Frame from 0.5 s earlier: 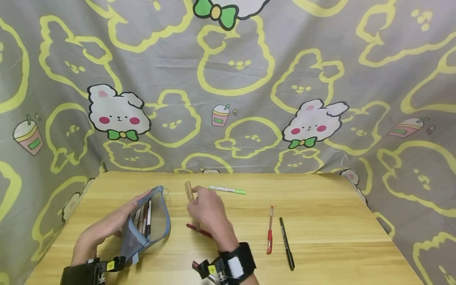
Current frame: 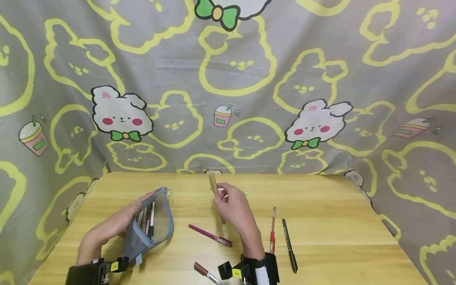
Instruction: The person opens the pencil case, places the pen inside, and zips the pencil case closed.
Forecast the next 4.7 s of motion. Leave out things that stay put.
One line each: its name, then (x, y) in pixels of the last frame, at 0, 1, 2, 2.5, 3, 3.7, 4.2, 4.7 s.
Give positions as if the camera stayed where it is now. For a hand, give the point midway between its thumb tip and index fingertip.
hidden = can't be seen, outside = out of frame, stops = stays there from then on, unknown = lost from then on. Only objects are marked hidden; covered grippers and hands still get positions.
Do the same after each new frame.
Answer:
gold pen: (217, 199) (205, 206) (171, 215) hidden hidden hidden hidden hidden
right hand: (221, 191) (207, 200) (174, 215) (173, 213) (205, 208) (257, 191) (279, 198) (290, 224)

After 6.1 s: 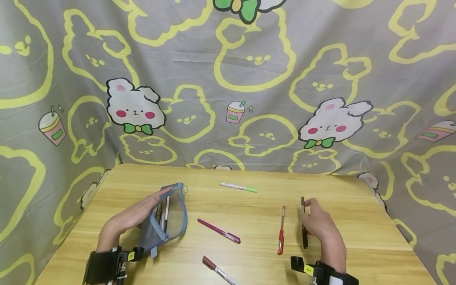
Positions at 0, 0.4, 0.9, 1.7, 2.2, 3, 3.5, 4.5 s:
black pen: (303, 224) (298, 211) (282, 206) (263, 206) (247, 207) (221, 207) (210, 213) (178, 217)

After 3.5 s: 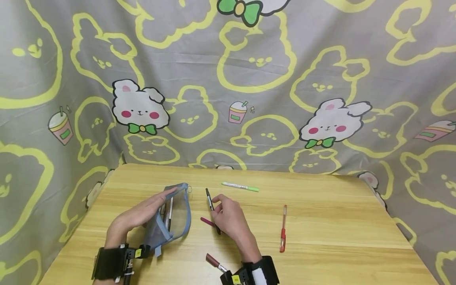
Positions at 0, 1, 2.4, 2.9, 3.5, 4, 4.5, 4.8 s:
black pen: (213, 211) (182, 214) hidden hidden hidden hidden hidden hidden
magenta pen: (216, 226) (216, 226) (216, 226) (216, 226) (225, 226) (229, 226) stops
right hand: (217, 208) (186, 210) (216, 221) (226, 227) (227, 230) (229, 231) (229, 230) (228, 227)

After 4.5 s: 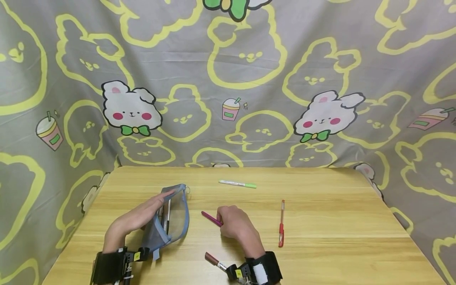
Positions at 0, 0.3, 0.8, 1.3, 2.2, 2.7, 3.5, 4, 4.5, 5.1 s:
magenta pen: (220, 225) (219, 222) (213, 217) (204, 211) (184, 216) (173, 216) hidden hidden hidden hidden
right hand: (226, 228) (225, 225) (220, 217) (212, 210) (194, 215) (182, 214) (190, 209) (230, 197) (244, 195) (272, 191)

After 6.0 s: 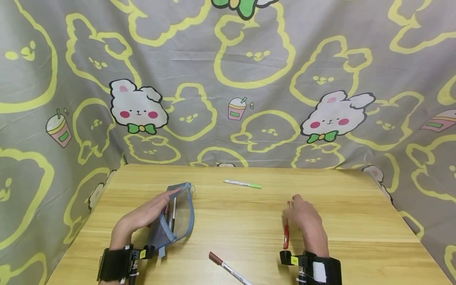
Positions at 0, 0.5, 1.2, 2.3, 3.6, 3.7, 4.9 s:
red pen with clear barrel: (287, 225) (288, 225) (290, 223) (287, 215) (258, 203) (256, 203) (223, 213)
right hand: (296, 206) (295, 218) (292, 218) (288, 206) (262, 192) (260, 193) (223, 209)

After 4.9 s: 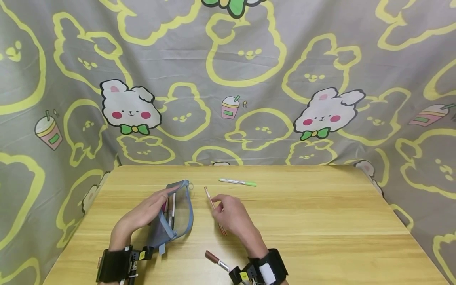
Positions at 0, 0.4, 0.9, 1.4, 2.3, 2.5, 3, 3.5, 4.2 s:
red pen with clear barrel: (215, 211) (197, 217) (183, 215) (177, 213) stops
right hand: (218, 208) (200, 213) (189, 206) (206, 203) (222, 233) (225, 242) (226, 261) (226, 260) (223, 258)

